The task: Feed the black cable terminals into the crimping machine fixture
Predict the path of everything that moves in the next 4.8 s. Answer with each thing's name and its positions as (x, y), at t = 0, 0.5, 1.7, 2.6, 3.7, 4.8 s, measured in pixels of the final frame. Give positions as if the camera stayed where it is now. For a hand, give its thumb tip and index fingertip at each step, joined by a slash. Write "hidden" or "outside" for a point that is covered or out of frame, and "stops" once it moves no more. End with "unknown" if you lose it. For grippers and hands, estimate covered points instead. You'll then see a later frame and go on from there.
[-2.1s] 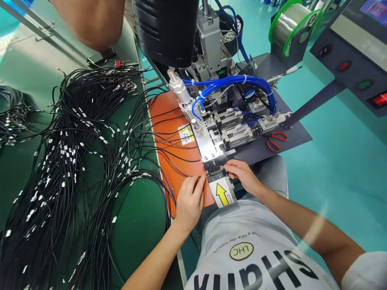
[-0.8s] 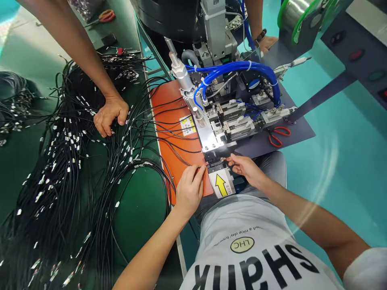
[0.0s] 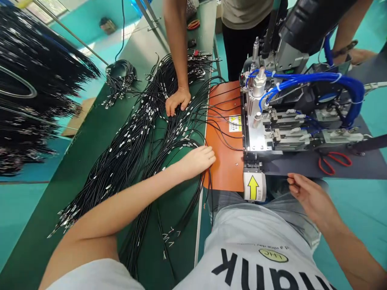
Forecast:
black cable with terminal: (209, 171) (210, 169) (224, 155) (226, 156) stops
left hand: (212, 162)/(213, 164) (199, 173)/(203, 172) (257, 172)/(260, 173) (257, 173)/(260, 173) (262, 169)/(259, 171) (263, 168)/(258, 171)
right hand: (296, 178)/(291, 177) (301, 176)/(294, 176) (273, 172)/(272, 171) (268, 170)/(268, 172) (260, 174)/(262, 176) (262, 167)/(261, 169)

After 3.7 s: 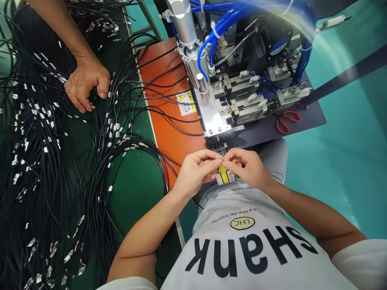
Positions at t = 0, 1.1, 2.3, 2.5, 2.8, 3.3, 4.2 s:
black cable with terminal: (174, 163) (175, 161) (178, 144) stops
left hand: (223, 160)/(221, 161) (224, 157)/(221, 160) (213, 150)/(220, 146) stops
right hand: (222, 165)/(225, 165) (224, 155)/(223, 158) (227, 140)/(228, 144) stops

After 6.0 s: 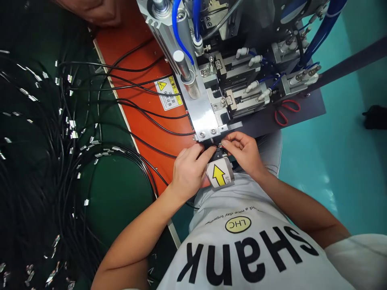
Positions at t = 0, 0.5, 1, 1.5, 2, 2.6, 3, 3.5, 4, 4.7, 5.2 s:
black cable with terminal: (162, 153) (161, 151) (162, 151) (162, 149) (165, 152) (161, 137) stops
black cable with terminal: hidden hidden hidden hidden hidden (161, 198) (177, 188) (154, 190) (162, 195) (159, 185) (157, 179)
left hand: (207, 157)/(215, 148) (207, 157)/(216, 148) (207, 156)/(214, 148) (200, 161)/(207, 154) (191, 173)/(199, 157) (194, 224)/(197, 218) (160, 194)/(172, 185) (212, 192)/(214, 185) (219, 193)/(225, 189) (215, 188)/(221, 180) (215, 178)/(217, 176)
right hand: (223, 143)/(224, 144) (228, 142)/(229, 147) (225, 145)/(227, 147) (231, 143)/(227, 143) (227, 141)/(228, 149) (248, 149)/(246, 152) (235, 177)/(230, 167) (226, 188)/(221, 182) (226, 184)/(224, 190) (226, 175)/(227, 175) (225, 173)/(226, 175)

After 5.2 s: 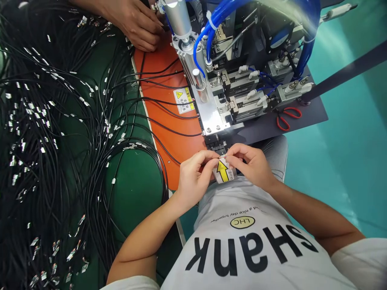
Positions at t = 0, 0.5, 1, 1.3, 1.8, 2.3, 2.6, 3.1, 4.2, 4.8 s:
black cable with terminal: (173, 159) (174, 157) (173, 158) (172, 157) (173, 161) (175, 162) (178, 160) (177, 144) stops
left hand: (217, 162)/(219, 161) (219, 158)/(219, 157) (220, 160)/(223, 155) (221, 160)/(221, 158) (222, 157)/(219, 158) (225, 158)/(220, 159) (224, 159)/(221, 159) (215, 148)/(219, 145) stops
right hand: (226, 159)/(227, 161) (223, 157)/(223, 160) (221, 159)/(223, 161) (222, 160)/(225, 163) (225, 158)/(222, 156) (225, 157)/(225, 159) (224, 156)/(225, 159) (226, 140)/(228, 143) (227, 140)/(229, 142) (230, 140)/(229, 139)

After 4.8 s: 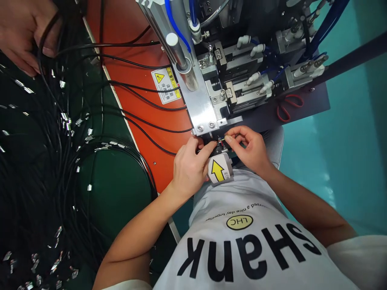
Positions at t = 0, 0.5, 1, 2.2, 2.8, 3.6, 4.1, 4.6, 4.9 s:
black cable with terminal: (161, 147) (162, 149) (161, 149) (160, 147) (160, 144) (161, 144) (159, 144) (163, 144) (160, 126)
left hand: (208, 153)/(215, 142) (208, 152)/(214, 143) (208, 152)/(214, 143) (209, 153)/(213, 146) (204, 151)/(211, 144) (204, 152)/(211, 145) (200, 158)/(206, 148) (190, 166)/(197, 148) (167, 172)/(179, 161)
right hand: (227, 139)/(226, 138) (225, 137)/(227, 139) (223, 138)/(224, 140) (221, 137)/(224, 140) (227, 144)/(225, 146) (224, 137)/(224, 141) (224, 140)/(224, 142) (234, 139)/(229, 140) (248, 147)/(244, 143)

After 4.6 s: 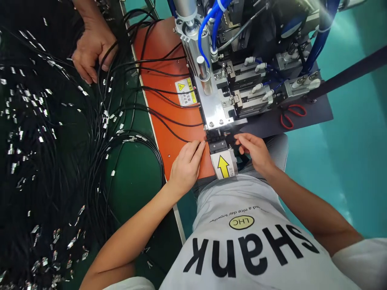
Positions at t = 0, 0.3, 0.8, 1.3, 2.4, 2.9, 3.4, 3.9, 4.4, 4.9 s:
black cable with terminal: (178, 137) (178, 120) stops
black cable with terminal: hidden hidden (148, 161) (158, 186) (177, 148) (176, 149) (178, 148) (179, 150) (177, 145) (178, 144)
left hand: (199, 155)/(207, 140) (182, 155)/(191, 149) (157, 182)/(159, 187) (158, 189)/(165, 189) (221, 159)/(226, 155) (217, 159)/(221, 154) (218, 159)/(222, 157) (218, 161)/(221, 158) (226, 158)/(225, 154) (225, 155)/(223, 152)
right hand: (238, 134)/(234, 137) (250, 141)/(248, 139) (251, 145)/(248, 143) (247, 151)/(244, 150) (231, 169)/(232, 151) (234, 153)/(234, 152) (226, 158)/(229, 158) (227, 157)/(228, 156) (224, 157)/(227, 158) (230, 153)/(229, 152)

